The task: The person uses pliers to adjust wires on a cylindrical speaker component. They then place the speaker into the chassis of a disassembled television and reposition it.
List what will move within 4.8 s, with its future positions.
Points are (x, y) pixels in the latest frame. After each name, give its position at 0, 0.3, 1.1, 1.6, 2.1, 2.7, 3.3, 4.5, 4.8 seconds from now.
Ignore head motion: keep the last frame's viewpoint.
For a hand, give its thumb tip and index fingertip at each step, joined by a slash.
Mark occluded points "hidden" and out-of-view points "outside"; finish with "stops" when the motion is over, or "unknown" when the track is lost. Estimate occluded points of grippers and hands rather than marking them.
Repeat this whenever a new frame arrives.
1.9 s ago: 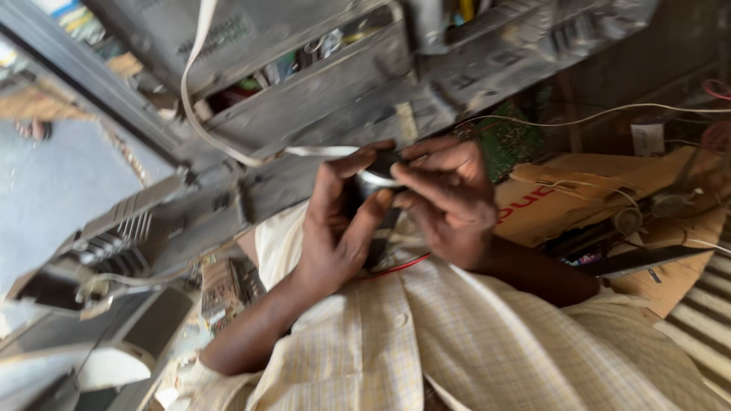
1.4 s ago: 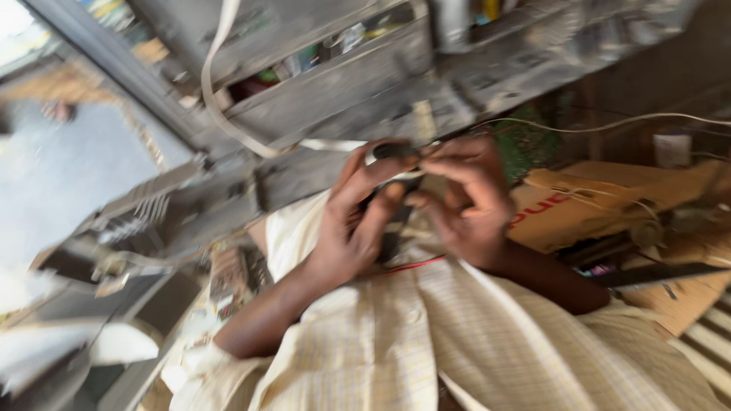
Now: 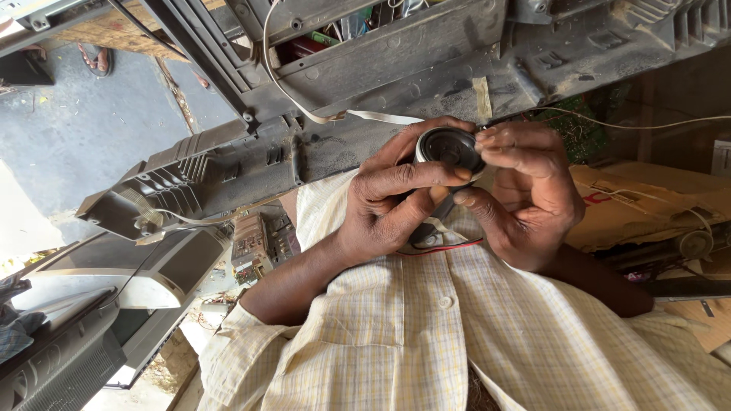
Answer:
black cylindrical speaker with wires: (442, 183) (440, 184) (439, 184) (430, 158) (416, 150) (432, 148) (442, 155) (462, 170) (468, 167)
left hand: (437, 193)/(460, 182) (430, 200)/(456, 183) (434, 197)/(452, 190) (417, 159)/(432, 138) (397, 156)/(387, 80) (374, 151)/(419, 86) (363, 135)/(424, 100) (482, 181)/(461, 103) (490, 155)/(460, 98)
right hand: (454, 193)/(484, 161) (450, 197)/(478, 170) (446, 206)/(483, 163) (450, 194)/(473, 107) (423, 200)/(454, 104) (419, 195)/(467, 108) (424, 191)/(464, 129) (444, 207)/(468, 143) (449, 202)/(462, 163)

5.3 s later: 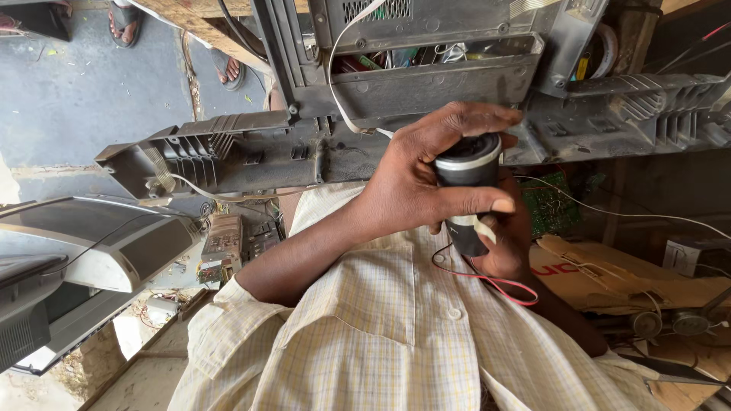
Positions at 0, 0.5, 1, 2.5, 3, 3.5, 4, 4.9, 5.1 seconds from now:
black cylindrical speaker with wires: (468, 192) (469, 186) (473, 192) (452, 221) (448, 216) (438, 227) (445, 223) (427, 236) (427, 238)
left hand: (505, 210)/(507, 134) (498, 192)/(503, 126) (505, 183)/(511, 128) (485, 256)/(447, 149) (481, 221)/(455, 165) (472, 224)/(446, 183) (473, 221)/(451, 174) (454, 233)/(431, 176) (450, 224)/(434, 182)
right hand: (484, 224)/(467, 172) (495, 219)/(462, 176) (509, 197)/(450, 183) (518, 199)/(499, 177) (521, 187)/(496, 173) (501, 179)/(489, 189) (517, 181)/(494, 185) (485, 177)/(462, 193) (469, 179)/(457, 190)

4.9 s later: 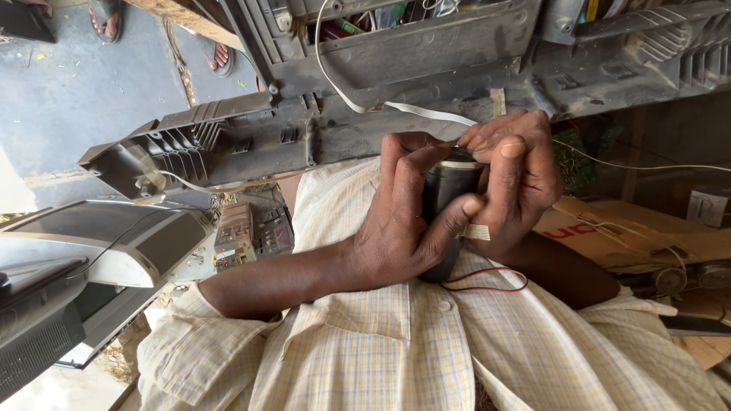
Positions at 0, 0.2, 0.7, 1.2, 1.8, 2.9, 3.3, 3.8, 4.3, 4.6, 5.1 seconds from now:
black cylindrical speaker with wires: (448, 212) (447, 214) (450, 228) (453, 214) (450, 217) (442, 225) (448, 195) (450, 172) (447, 174) (442, 174) (487, 152)
left hand: (478, 207)/(447, 143) (472, 196)/(451, 150) (480, 212)/(464, 188) (484, 228)/(461, 163) (482, 235)/(464, 150) (461, 218)/(448, 163) (463, 188)/(442, 100) (455, 190)/(451, 62) (435, 179)/(477, 47) (437, 180)/(481, 49) (483, 186)/(505, 65)
right hand: (512, 138)/(484, 160) (493, 143)/(479, 157) (502, 159)/(491, 174) (557, 184)/(512, 176) (502, 166)/(499, 158) (491, 164)/(486, 176) (573, 161)/(531, 137) (520, 173)/(532, 131) (484, 179)/(523, 108) (473, 182)/(512, 97) (513, 159)/(556, 85)

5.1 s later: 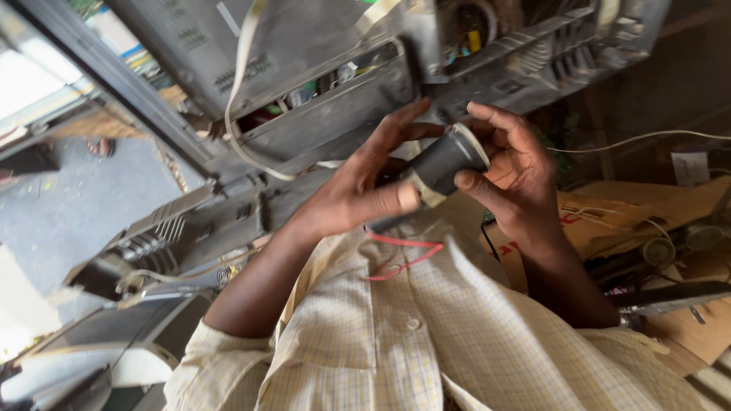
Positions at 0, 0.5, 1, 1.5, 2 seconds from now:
black cylindrical speaker with wires: (429, 176) (452, 146) (460, 133) (463, 124) (488, 110)
left hand: (426, 207)/(423, 102) (449, 188)/(442, 119) (456, 174)/(443, 106) (458, 165)/(445, 98) (472, 151)/(471, 93)
right hand: (454, 176)/(471, 106) (484, 148)/(509, 95) (490, 154)/(524, 90) (500, 145)/(544, 91) (499, 149)/(539, 78)

